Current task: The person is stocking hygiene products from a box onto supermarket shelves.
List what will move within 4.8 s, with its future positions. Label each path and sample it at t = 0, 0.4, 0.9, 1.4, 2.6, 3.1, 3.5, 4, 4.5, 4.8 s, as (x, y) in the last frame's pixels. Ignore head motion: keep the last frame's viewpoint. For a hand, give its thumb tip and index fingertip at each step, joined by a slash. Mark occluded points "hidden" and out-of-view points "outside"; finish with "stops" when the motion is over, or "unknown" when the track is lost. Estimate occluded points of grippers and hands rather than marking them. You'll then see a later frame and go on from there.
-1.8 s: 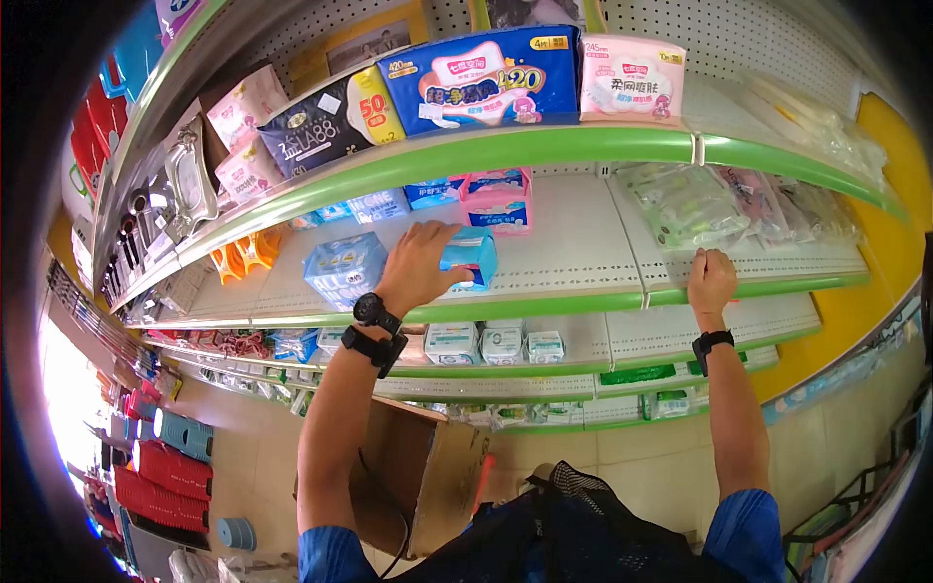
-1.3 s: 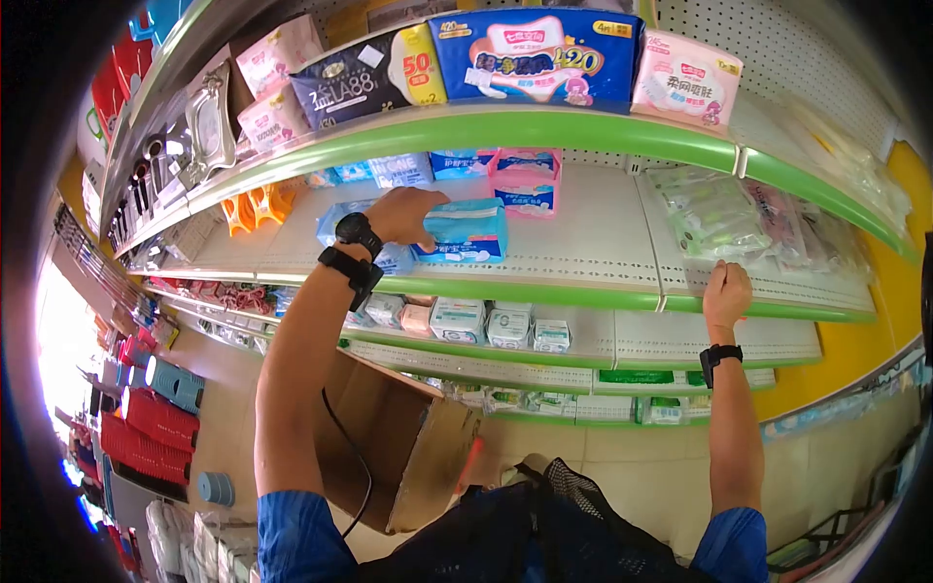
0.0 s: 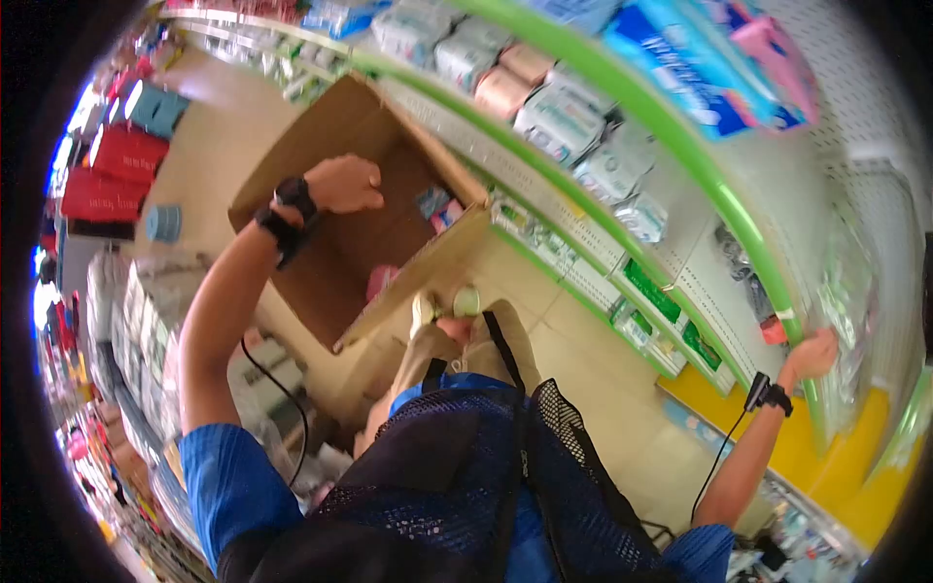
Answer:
pink sanitary pad pack: (382, 280) (382, 280) (394, 277) (395, 248) outside outside hidden (740, 138) (811, 206) (795, 188)
left hand: (379, 198)/(370, 185) (380, 247)/(375, 238) (408, 274)/(403, 269) (390, 248)/(372, 239) (284, 31)/(348, 7) outside outside (684, 176)/outside (828, 261)/(869, 189) (810, 210)/(853, 179)
right hand: (829, 329)/(829, 323) (833, 330)/(836, 335) (843, 342)/(848, 347) (838, 339)/(842, 339) (830, 327)/(822, 327) (832, 326)/(821, 331) (835, 328)/(824, 334) stops

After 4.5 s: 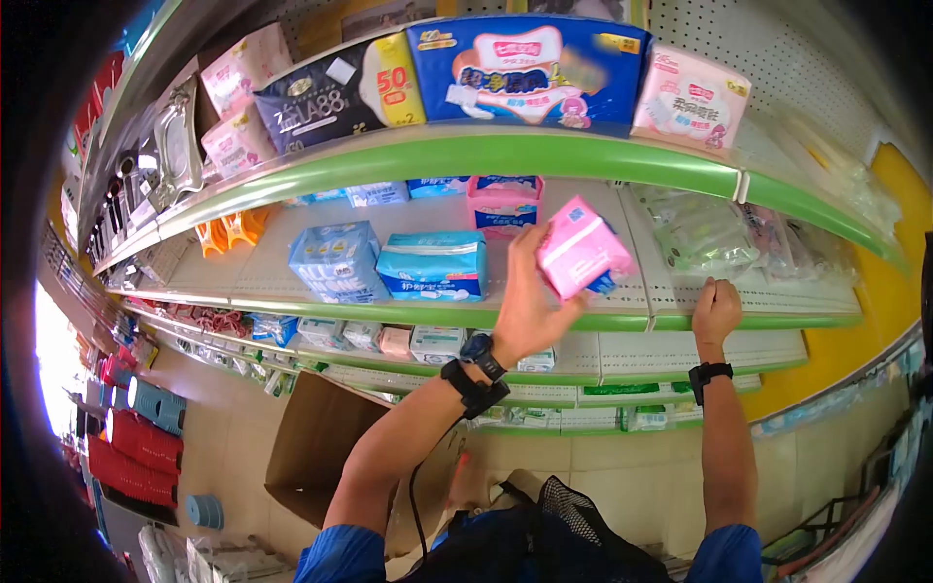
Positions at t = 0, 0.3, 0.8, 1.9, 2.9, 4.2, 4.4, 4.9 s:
pink sanitary pad pack: (583, 249) (571, 251) (561, 245) (505, 247) (520, 257) stops
pink 240 sanitary pad pack: (422, 441) (422, 441) (422, 441) (422, 441) (422, 441) (437, 437) (433, 438) (322, 419)
left hand: (577, 288)/(545, 220) (543, 276)/(536, 228) (550, 252)/(516, 205) (563, 263)/(556, 221) (382, 453)/(381, 454) (435, 434)/(439, 438) (430, 439)/(434, 442) (322, 430)/(326, 423)
right hand: (711, 275)/(711, 287) (710, 276)/(711, 288) (711, 276)/(712, 289) (711, 277)/(711, 289) (728, 272)/(734, 276) (759, 259)/(768, 258) (763, 257)/(772, 255) (730, 273)/(733, 282)

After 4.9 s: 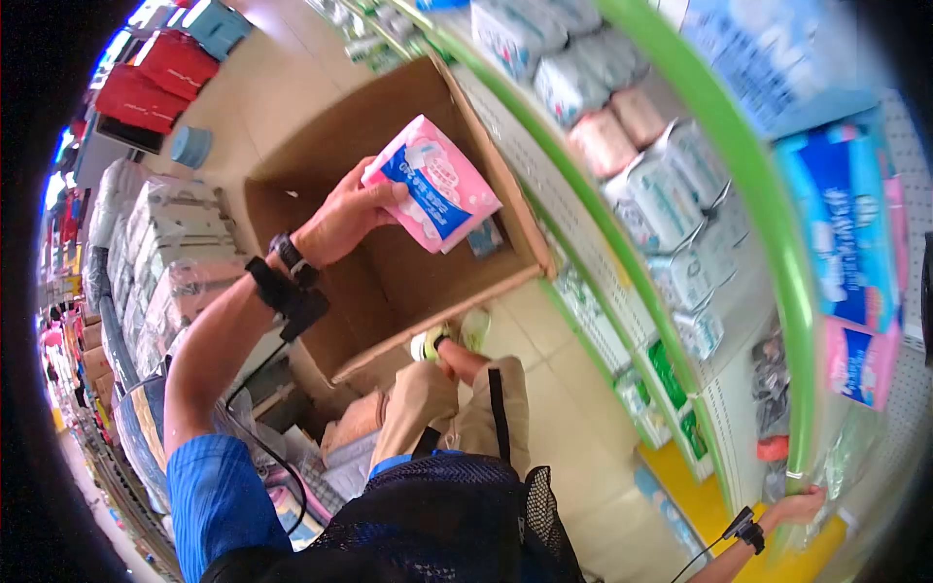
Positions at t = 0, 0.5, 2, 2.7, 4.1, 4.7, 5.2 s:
pink 240 sanitary pad pack: (433, 184) (294, 61) hidden (792, 533) (858, 431) stops
left hand: (402, 180)/(413, 163) (152, 140)/(317, 8) unknown

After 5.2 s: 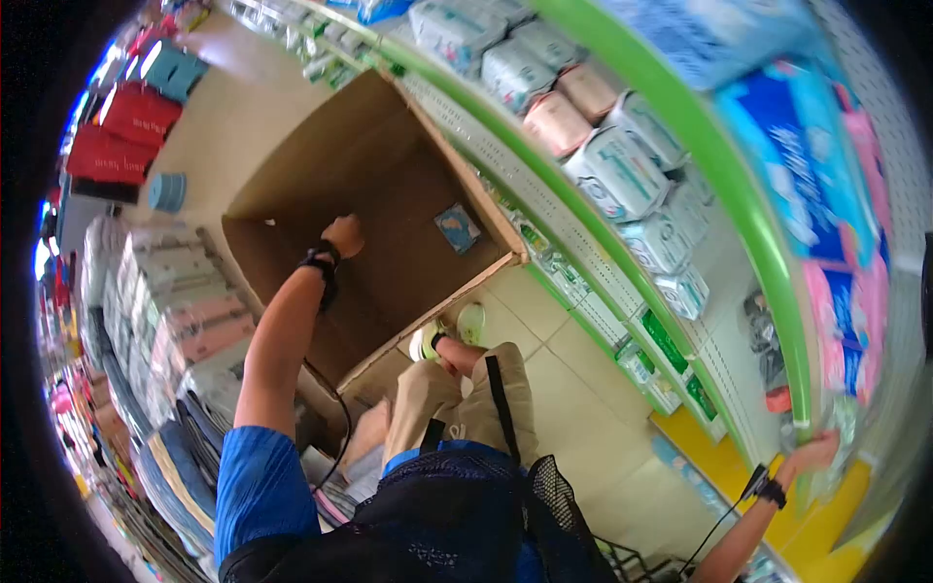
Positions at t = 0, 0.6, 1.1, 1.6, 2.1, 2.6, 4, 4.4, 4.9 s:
small light blue patterned pack: (458, 227) (457, 222) (465, 222) (383, 182) (195, 366) outside hidden hidden outside
left hand: (355, 231)/(353, 233) (455, 235)/(442, 209) (466, 235)/(449, 217) (356, 184)/(373, 158) (137, 321)/(249, 110) (249, 452)/(231, 570) unknown
right hand: (835, 426)/(824, 428) (837, 440)/(843, 435) (839, 442)/(841, 435) (834, 432)/(830, 423) (835, 426)/(832, 415) (838, 427)/(830, 420) (838, 430)/(828, 429) stops

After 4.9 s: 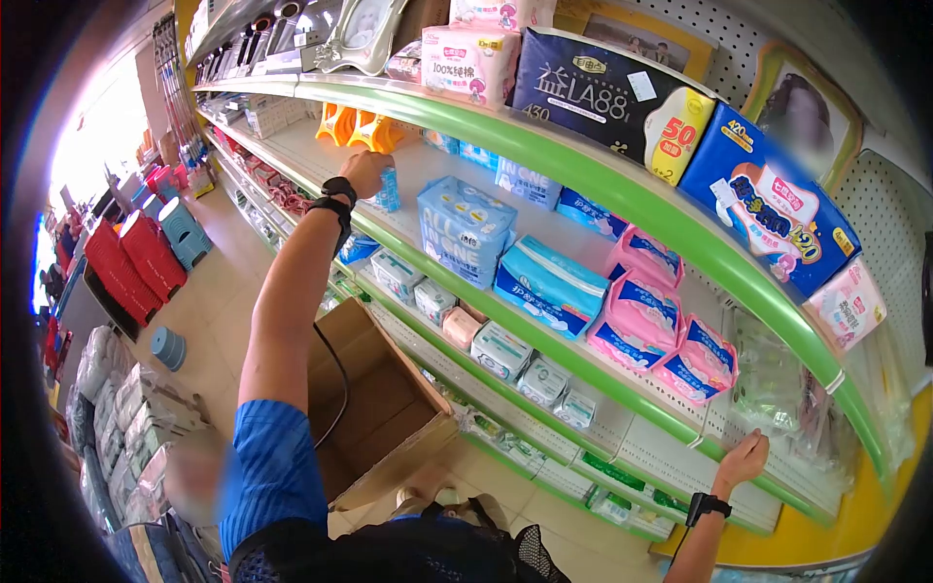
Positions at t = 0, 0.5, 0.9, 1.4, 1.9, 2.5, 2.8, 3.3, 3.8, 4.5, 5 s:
small white wipes pack: (574, 408) (574, 408) (574, 408) (574, 408) (574, 408) (574, 408) (574, 408) (574, 408) (560, 413) (383, 420) hidden
left hand: (375, 173)/(389, 163) (368, 180)/(386, 169) (354, 182)/(372, 161) (349, 313)/(354, 318) (421, 454)/(411, 440) (415, 446)/(405, 440) (451, 436)/(450, 410) (566, 424)/(592, 398) (561, 433)/(576, 398) (391, 428)/(381, 401) (467, 407)/(468, 390)

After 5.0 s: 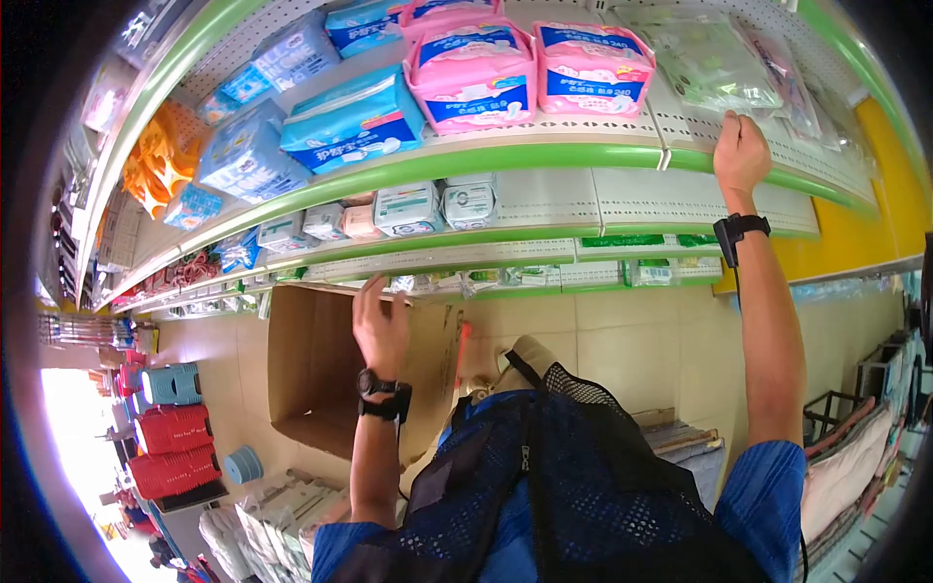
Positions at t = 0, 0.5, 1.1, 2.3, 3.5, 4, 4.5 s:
medium white wipes pack: (469, 203) (469, 203) (478, 202) (442, 219) hidden hidden hidden
left hand: (400, 292)/(386, 277) (486, 221)/(474, 186) (496, 217)/(478, 168) (458, 229)/(442, 198) (412, 234)/(385, 202) (414, 223)/(391, 174) (417, 225)/(393, 175)

